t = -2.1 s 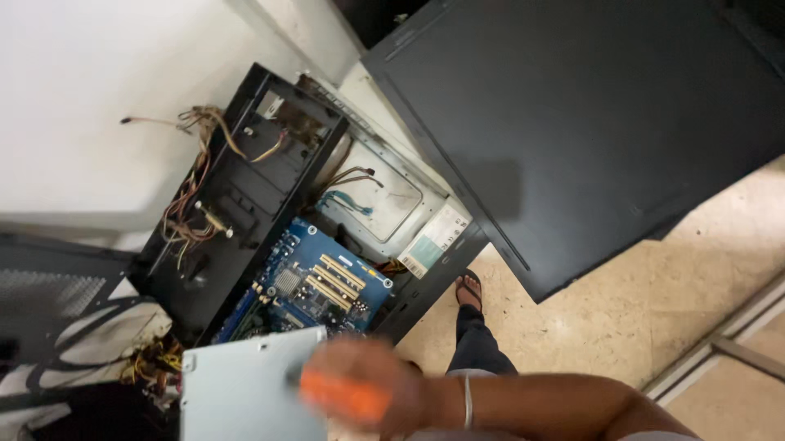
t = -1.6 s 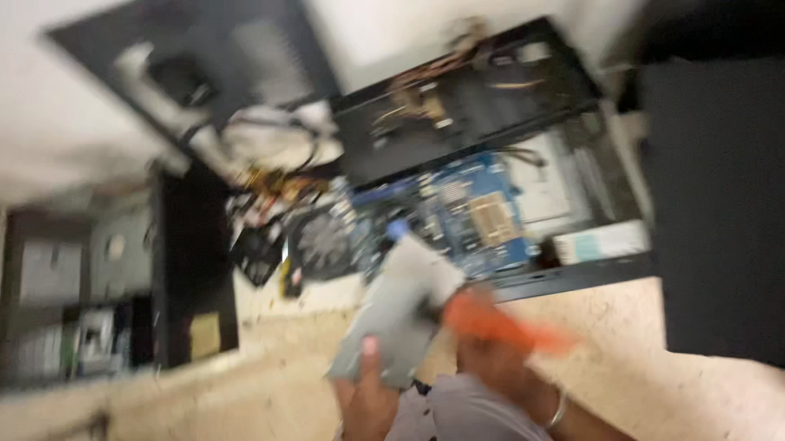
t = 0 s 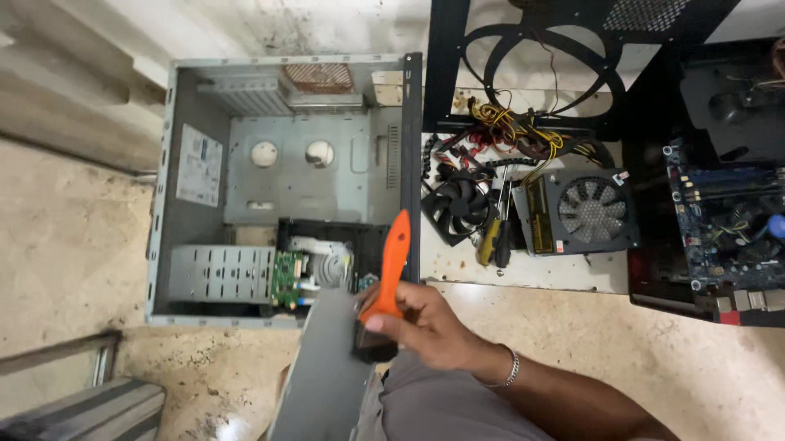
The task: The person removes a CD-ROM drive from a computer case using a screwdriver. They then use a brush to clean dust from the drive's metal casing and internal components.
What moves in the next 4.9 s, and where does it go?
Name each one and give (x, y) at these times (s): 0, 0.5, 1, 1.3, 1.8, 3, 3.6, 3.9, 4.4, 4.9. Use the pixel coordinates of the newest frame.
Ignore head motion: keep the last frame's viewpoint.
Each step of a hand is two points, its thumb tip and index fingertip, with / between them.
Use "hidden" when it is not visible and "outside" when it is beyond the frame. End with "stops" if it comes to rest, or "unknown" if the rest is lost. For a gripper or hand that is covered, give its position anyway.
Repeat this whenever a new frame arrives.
orange-handled paintbrush: (388, 292) (355, 368) (299, 306) (242, 341) (238, 351) (243, 335) (321, 274) (326, 262) (301, 224) (197, 323)
grey metal drive cover with yellow label: hidden hidden (238, 317) (174, 322) (112, 297) (164, 252) (234, 225) (214, 236) (245, 262) (229, 231)
right hand: (371, 323)/(366, 319) (342, 369)/(313, 336) (271, 296)/(270, 288) (224, 302)/(232, 283) (197, 346)/(207, 324) (201, 343)/(204, 327) (283, 278)/(289, 260) (273, 278)/(281, 267) (270, 242)/(276, 246) (209, 294)/(192, 277)

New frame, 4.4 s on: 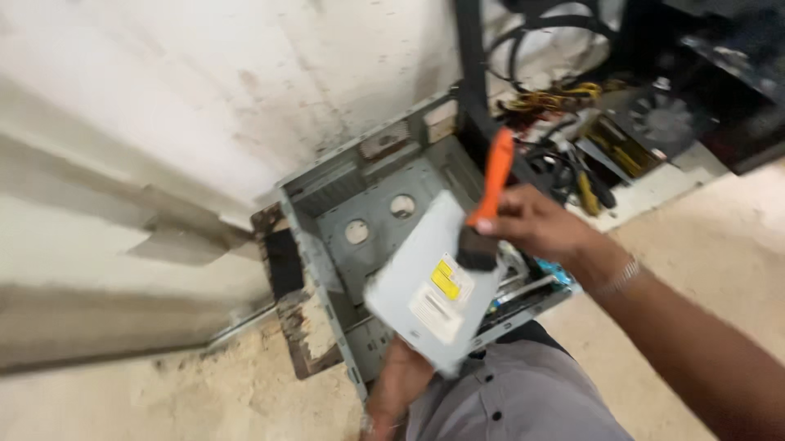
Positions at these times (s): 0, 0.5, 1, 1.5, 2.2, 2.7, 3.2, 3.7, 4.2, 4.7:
orange-handled paintbrush: (489, 202) (455, 332) (470, 306) (484, 305) (492, 250) (469, 309) (499, 306) (534, 275) (525, 234) (723, 147)
grey metal drive cover with yellow label: (435, 284) (400, 274) (438, 270) (429, 265) (451, 270) (443, 278) (415, 283) (422, 273) (412, 276) (646, 142)
left hand: (399, 325)/(419, 288) (423, 342)/(389, 286) (442, 345)/(409, 277) (447, 344)/(424, 302) (409, 293)/(412, 263) (447, 332)/(434, 299) (421, 327)/(394, 279) (402, 299)/(394, 265) (392, 292)/(374, 265) (494, 308)/(448, 236)
right hand: (472, 231)/(474, 236) (446, 306)/(428, 296) (440, 297)/(438, 288) (441, 308)/(441, 288) (453, 275)/(446, 261) (446, 313)/(434, 298) (460, 318)/(448, 314) (489, 302)/(479, 299) (504, 263)/(494, 263) (687, 148)/(690, 162)

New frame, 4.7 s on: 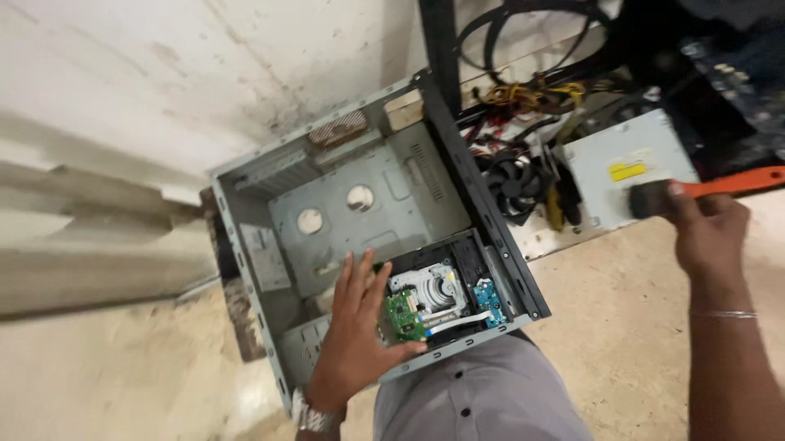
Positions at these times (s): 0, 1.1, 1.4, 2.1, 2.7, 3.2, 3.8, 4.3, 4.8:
orange-handled paintbrush: (709, 187) (613, 239) (586, 253) (577, 326) (586, 356) (567, 289) (489, 285) (501, 281) (488, 256)
grey metal drive cover with yellow label: (630, 168) (622, 148) stops
opened CD-ROM drive with circuit boards: (439, 294) (447, 285) (441, 291) (403, 285) (436, 283) (442, 299) (429, 300) (431, 294) (435, 284)
left hand: (427, 343)/(392, 262) (405, 295)/(374, 278) (404, 292)/(383, 277) (388, 236)/(393, 205) (469, 251)/(469, 232) (473, 298)/(482, 245) (445, 269)/(442, 253) (448, 269)/(444, 271) (436, 269)/(435, 277)

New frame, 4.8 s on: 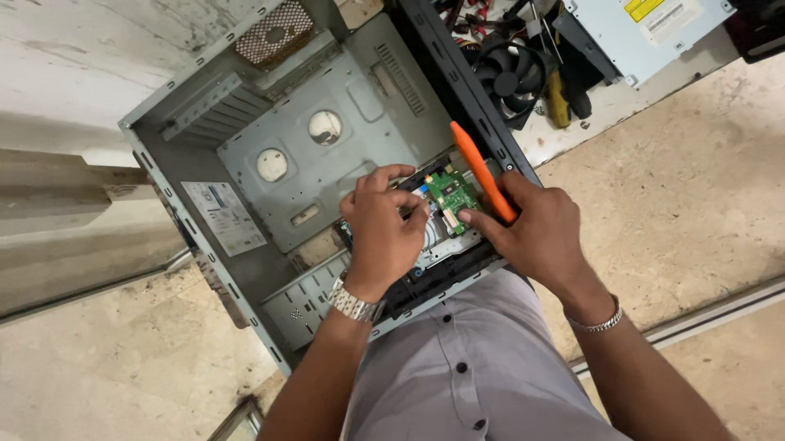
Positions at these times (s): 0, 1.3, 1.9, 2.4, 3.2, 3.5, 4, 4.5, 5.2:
orange-handled paintbrush: (486, 179) (473, 225) (474, 206) (491, 216) (458, 202) (397, 218) (397, 195) (415, 285) (393, 185)
opened CD-ROM drive with circuit boards: (427, 227) (405, 243) (415, 239) (413, 243) (410, 241) (419, 237) (422, 236) (434, 230) (432, 233)
left hand: (425, 205)/(426, 214) (423, 263)/(428, 266) (386, 225)/(390, 226) (390, 225)/(392, 231) (345, 228)/(353, 226) (360, 245)/(345, 200) (373, 238)/(355, 198) (377, 241)/(359, 199) (381, 237)/(362, 197)
right hand: (464, 215)/(493, 202) (448, 250)/(449, 255) (439, 217)/(440, 191) (470, 228)/(459, 216) (410, 233)/(427, 205) (360, 255)/(372, 233) (367, 240)/(382, 224) (391, 304)/(393, 288) (353, 222)/(377, 205)

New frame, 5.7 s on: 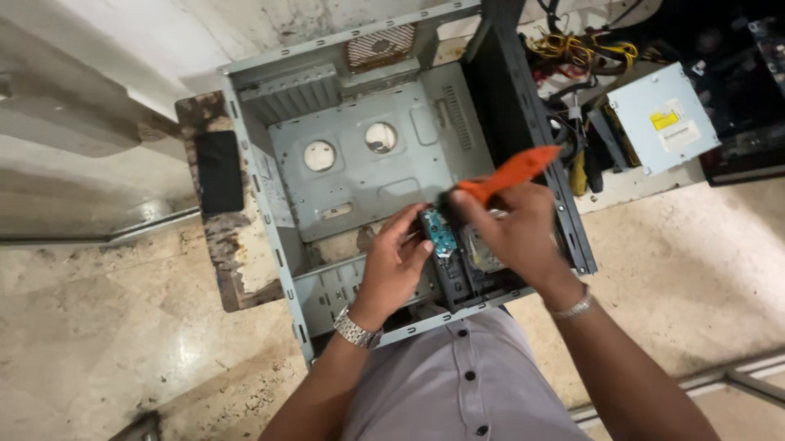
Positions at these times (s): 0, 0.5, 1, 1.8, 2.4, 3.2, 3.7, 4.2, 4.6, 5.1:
orange-handled paintbrush: (497, 181) (511, 190) (483, 205) (549, 179) (525, 246) (514, 274) (564, 274) (618, 249) (604, 241) (490, 278)
opened CD-ROM drive with circuit boards: (481, 247) (480, 245) (484, 247) (487, 241) (490, 240) (496, 242) stops
left hand: (432, 243)/(426, 203) (429, 245)/(424, 206) (428, 243)/(424, 207) (428, 244)/(422, 205) (474, 318)/(430, 201) (465, 317)/(439, 202) (468, 314)/(439, 205) (468, 312)/(438, 205) (464, 312)/(442, 203) (457, 314)/(442, 206)
right hand: (450, 201)/(470, 197) (484, 203)/(481, 191) (477, 207)/(471, 194) (532, 185)/(527, 173) (491, 261)/(501, 243) (506, 280)/(489, 269) (548, 279)/(536, 267) (568, 261)/(575, 245) (558, 254)/(572, 244) (455, 280)/(470, 272)

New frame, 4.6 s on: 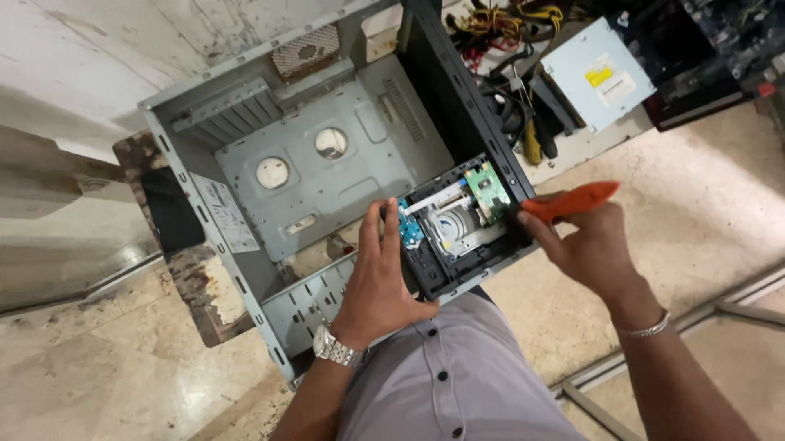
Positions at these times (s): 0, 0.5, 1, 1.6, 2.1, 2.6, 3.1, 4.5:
orange-handled paintbrush: (558, 205) (452, 263) (447, 248) (491, 249) (488, 209) (484, 221) (482, 215) (655, 150)
left hand: (436, 300)/(393, 197) (430, 304)/(393, 200) (428, 307)/(393, 200) (436, 303)/(391, 198) (437, 300)/(391, 197) (439, 299)/(393, 197) (442, 298)/(393, 196) (452, 307)/(393, 203)
right hand: (517, 226)/(530, 214) (419, 271)/(432, 260) (421, 264)/(439, 262) (454, 246)/(461, 236) (451, 224)/(467, 221) (446, 217)/(465, 208) (448, 213)/(462, 208) (604, 150)/(624, 135)

